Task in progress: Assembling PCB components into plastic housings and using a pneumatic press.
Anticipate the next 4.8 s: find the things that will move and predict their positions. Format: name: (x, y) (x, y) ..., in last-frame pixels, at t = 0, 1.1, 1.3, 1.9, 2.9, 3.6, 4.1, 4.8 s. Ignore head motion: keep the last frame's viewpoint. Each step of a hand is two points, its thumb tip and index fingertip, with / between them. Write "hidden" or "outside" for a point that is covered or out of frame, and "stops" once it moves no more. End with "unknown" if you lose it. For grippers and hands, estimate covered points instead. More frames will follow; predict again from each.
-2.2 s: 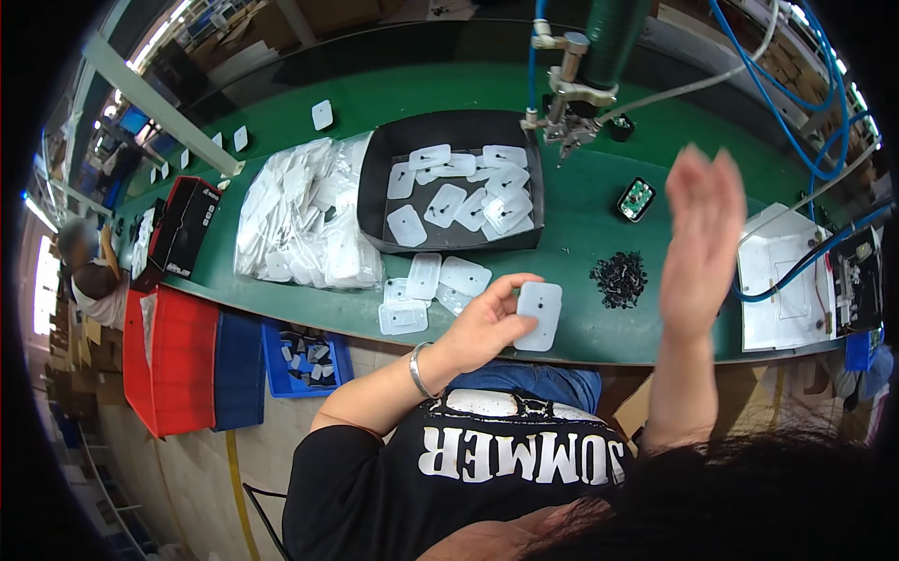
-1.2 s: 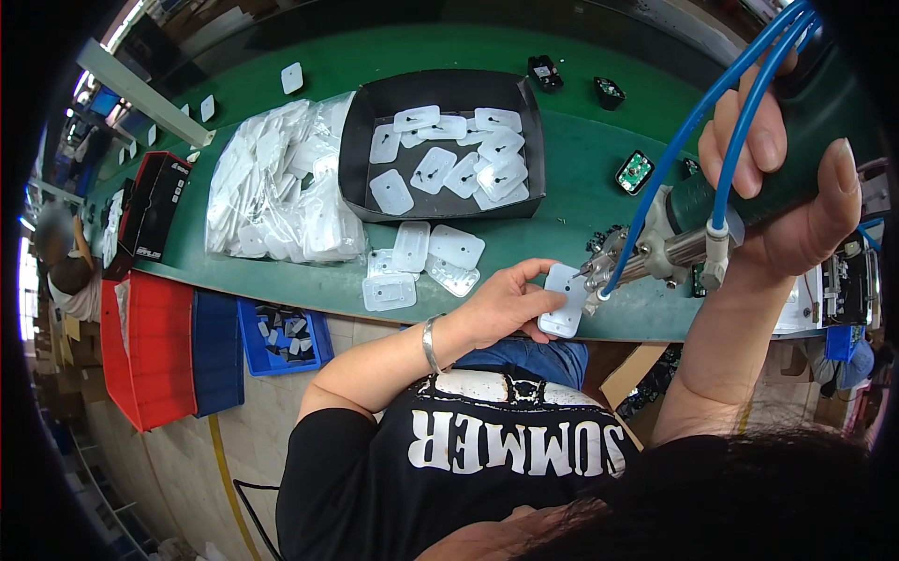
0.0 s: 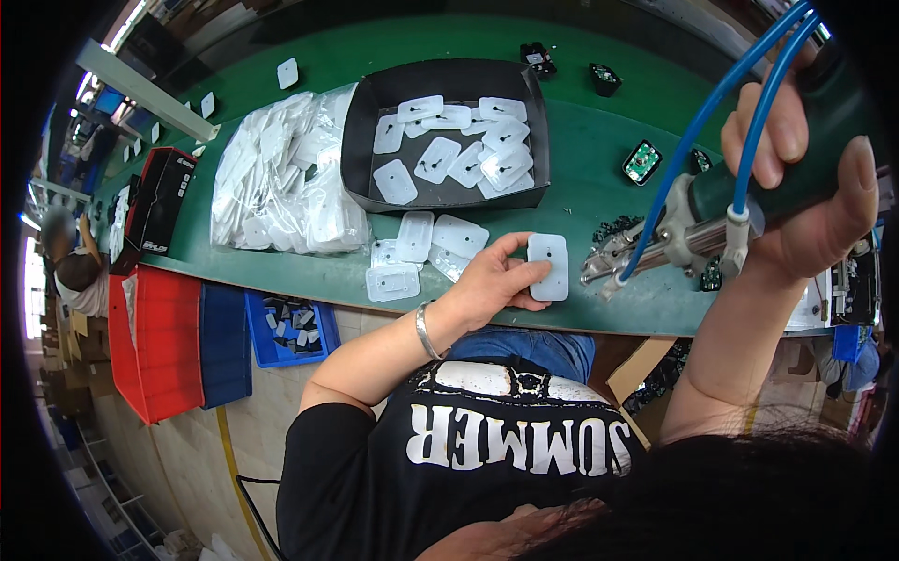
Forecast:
black housing with white cover: (548, 266) (556, 268) (569, 271) (570, 264) (395, 60) (374, 57) (359, 56) (359, 56)
green pneumatic screwdriver: (773, 168) (777, 188) (774, 196) (763, 204) outside stops
black plastic housing: (537, 59) (537, 59) (537, 59) (537, 59) (537, 59) outside (607, 334) (724, 391)
left hand: (554, 265)/(550, 243) (554, 260)/(555, 244) (565, 261)/(571, 250) (571, 255)/(575, 247) (404, 56)/(397, 49) (472, 42)/(479, 27) (541, 347)/(581, 283) (640, 409)/(672, 375)

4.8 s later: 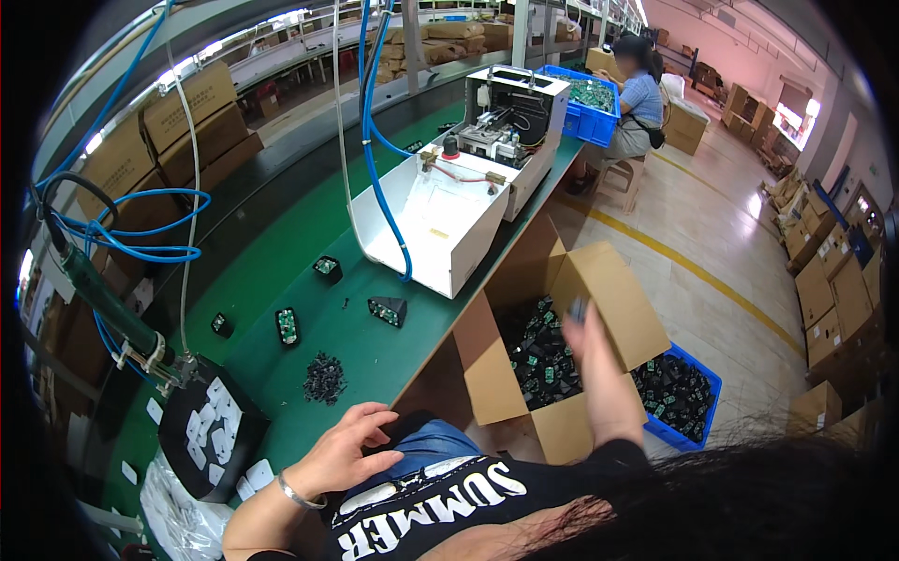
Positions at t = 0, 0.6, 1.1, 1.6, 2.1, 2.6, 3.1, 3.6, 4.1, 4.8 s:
black housing with green PCB: (222, 325) (222, 325) (222, 325) (222, 325) (222, 325) (232, 342) (158, 356) (207, 530) (223, 533) (245, 538)
left hand: (410, 461)/(407, 419) (388, 467)/(384, 434) (286, 493)/(282, 476) (220, 327)/(215, 305) (227, 349)/(233, 345) (222, 329)/(235, 309) (164, 349)/(165, 347) (220, 534)/(219, 513) (237, 541)/(235, 516) (259, 546)/(256, 516)
right hand: (613, 303)/(594, 309) (562, 286)/(557, 293) (393, 387)/(389, 385) (303, 298)/(305, 295) (269, 367)/(267, 350) (296, 361)/(292, 347) (297, 448)/(296, 444) (243, 444)/(229, 439) (242, 449)/(238, 445) (309, 459)/(302, 449)

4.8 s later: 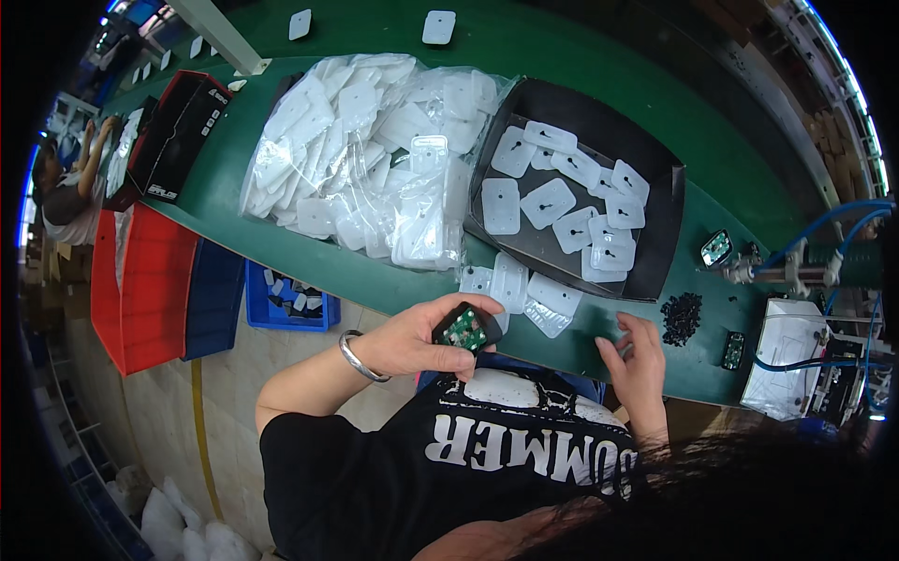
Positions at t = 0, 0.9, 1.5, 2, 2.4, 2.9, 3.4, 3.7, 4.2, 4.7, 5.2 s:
green pneumatic screwdriver: (850, 266) (850, 266) (850, 266) (850, 266) (850, 266) (850, 266) (850, 266) (850, 266) (850, 266) (850, 266) (868, 337)
black housing with green PCB: (465, 330) (460, 337) (461, 344) (452, 334) (482, 344) (544, 374) (632, 372) (641, 368) (646, 364) (626, 374) (626, 351)
white plastic cover: (548, 202) (548, 202) (548, 202) (548, 204) (584, 236) (619, 392) (649, 380) (656, 374) (645, 375) (633, 378) (631, 353)
left hand: (479, 367)/(504, 313) (467, 369)/(500, 318) (468, 373)/(501, 323) (461, 364)/(492, 314) (489, 352)/(519, 313) (561, 354)/(577, 353) (637, 395)/(645, 354) (645, 391)/(659, 356) (646, 391)/(665, 350) (634, 387)/(658, 352) (644, 350)/(644, 329)
right hand: (617, 342)/(627, 330) (647, 345)/(649, 338) (578, 225)/(564, 189) (568, 226)/(553, 185) (583, 269)/(594, 202) (623, 388)/(616, 357) (692, 388)/(660, 343) (691, 390)/(661, 342) (701, 407)/(668, 341) (781, 415)/(801, 364) (868, 347)/(868, 287)

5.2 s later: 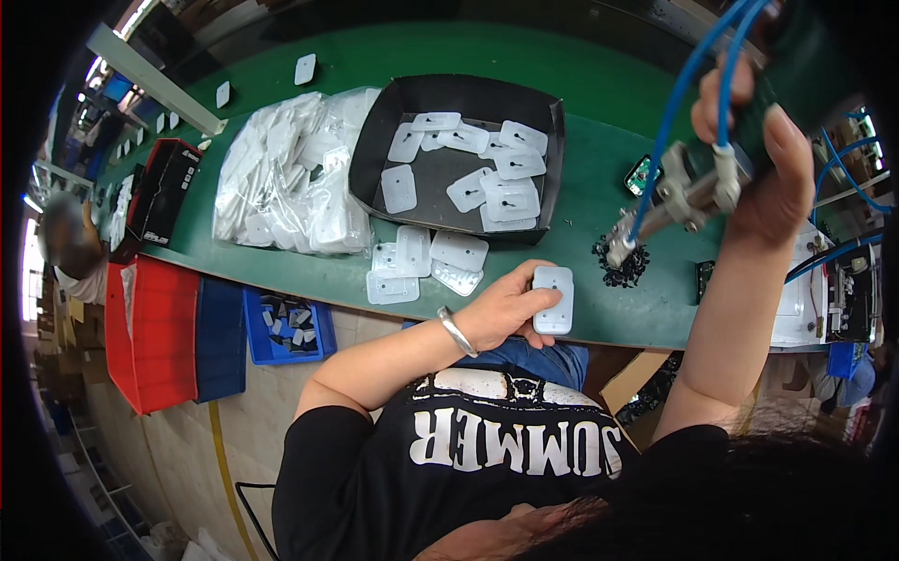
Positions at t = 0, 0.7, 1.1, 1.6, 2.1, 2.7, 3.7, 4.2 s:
green pneumatic screwdriver: (773, 112) (782, 176) (776, 183) (801, 187) (797, 211) (799, 226) (781, 217) (809, 157)
black housing with green PCB: (552, 302) (577, 304) (574, 302) (558, 285) (572, 282) (552, 284) (578, 287) (433, 152)
white plastic cover: (552, 300) (577, 302) (574, 300) (559, 283) (573, 281) (553, 283) (578, 286) (433, 152)
left hand: (563, 293)/(567, 275) (594, 294)/(598, 287) (591, 294)/(595, 285) (572, 279)/(576, 267) (585, 273)/(588, 262) (567, 278)/(568, 265) (595, 283)/(597, 277) (442, 157)/(449, 114)
right hand: (787, 126)/(739, 66) (815, 183)/(736, 52) (820, 213)/(747, 53) (839, 209)/(771, 103) (835, 242)/(764, 106) (873, 259)/(813, 179) (826, 282)/(770, 95) (809, 188)/(797, 129)

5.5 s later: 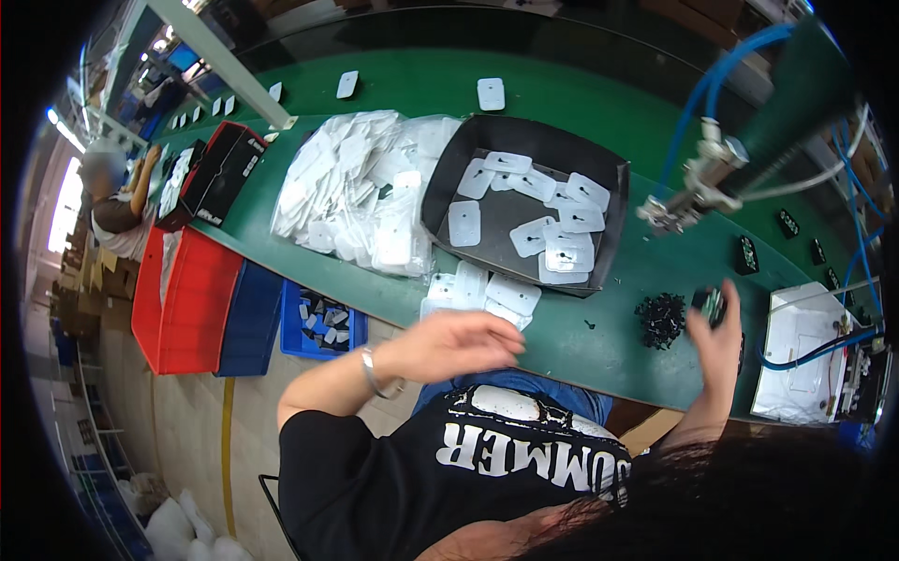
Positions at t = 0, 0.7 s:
black housing with green PCB: (709, 306) (480, 350)
left hand: (504, 357)/(527, 334) (458, 302)/(509, 322)
right hand: (700, 316)/(734, 282) (518, 182)/(528, 154)

